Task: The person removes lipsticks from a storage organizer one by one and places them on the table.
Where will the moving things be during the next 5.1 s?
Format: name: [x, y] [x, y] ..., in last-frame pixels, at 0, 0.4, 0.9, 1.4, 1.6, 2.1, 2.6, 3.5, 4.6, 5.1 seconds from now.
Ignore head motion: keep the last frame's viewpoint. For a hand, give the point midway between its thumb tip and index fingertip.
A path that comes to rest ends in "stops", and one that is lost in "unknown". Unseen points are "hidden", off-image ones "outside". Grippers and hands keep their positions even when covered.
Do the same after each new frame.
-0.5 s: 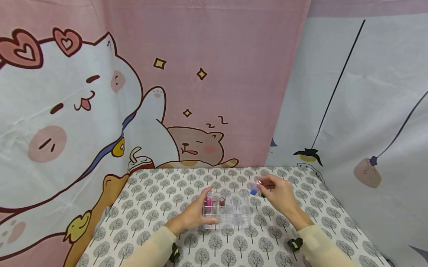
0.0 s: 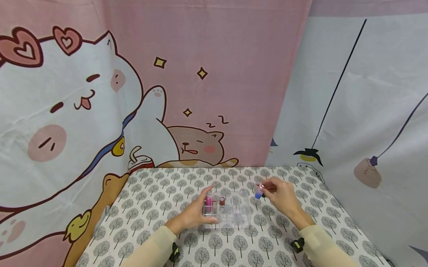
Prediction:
right hand: [267, 188] [266, 191] [266, 193] [266, 195] [265, 195] [265, 195] [265, 192] [258, 190] [243, 195] [234, 198]

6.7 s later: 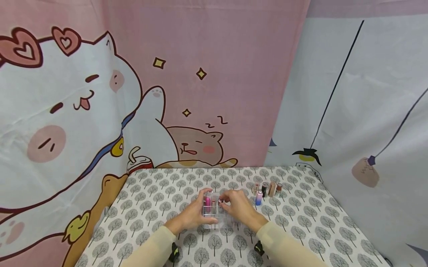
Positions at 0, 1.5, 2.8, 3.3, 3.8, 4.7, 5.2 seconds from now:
dark red lipstick with silver rim: [221, 201] [221, 199] [223, 198] [225, 198] [229, 198] [239, 193] [246, 190]
right hand: [224, 202] [225, 198] [228, 196] [230, 195] [234, 195] [245, 189] [252, 186]

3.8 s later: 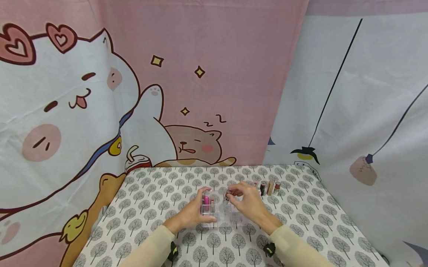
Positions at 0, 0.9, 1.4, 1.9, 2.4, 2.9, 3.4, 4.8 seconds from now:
dark red lipstick with silver rim: [228, 197] [238, 192] [245, 189] [254, 185] [265, 185] [268, 186] [267, 191] [265, 192]
right hand: [232, 194] [244, 188] [250, 185] [260, 181] [272, 180] [275, 182] [273, 188] [271, 189]

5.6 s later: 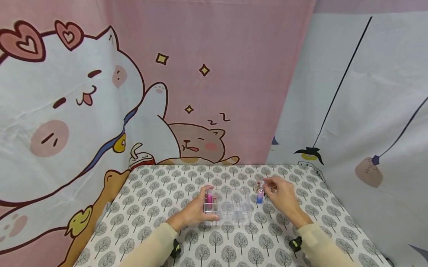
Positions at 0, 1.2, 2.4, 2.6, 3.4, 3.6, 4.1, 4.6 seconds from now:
right hand: [270, 184] [248, 191] [226, 198] [223, 198] stops

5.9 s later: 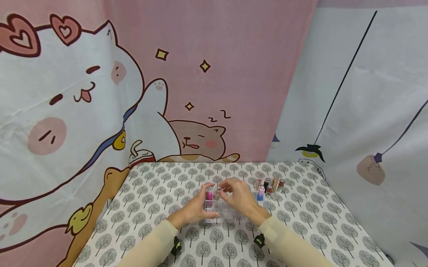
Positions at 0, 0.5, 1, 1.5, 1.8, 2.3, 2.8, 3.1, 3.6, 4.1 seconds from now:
slim nude lipstick with clear case: [218, 194] [220, 193] [224, 192] [231, 192] [235, 191] [242, 188] [250, 184] [256, 183] [265, 181] [274, 180]
right hand: [223, 190] [227, 188] [232, 186] [238, 186] [242, 185] [250, 183] [257, 179] [263, 177] [274, 175] [284, 174]

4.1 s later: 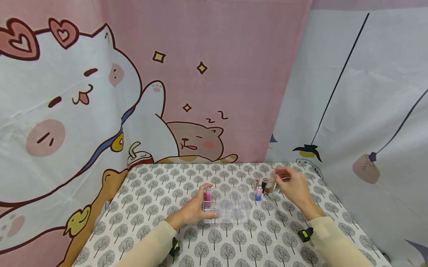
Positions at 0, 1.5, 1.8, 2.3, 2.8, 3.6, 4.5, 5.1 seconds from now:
slim nude lipstick with clear case: [272, 179] [276, 189] [276, 190] [275, 191] stops
right hand: [281, 174] [284, 182] [283, 183] [282, 186] [282, 187] [280, 186] [280, 181] [273, 180]

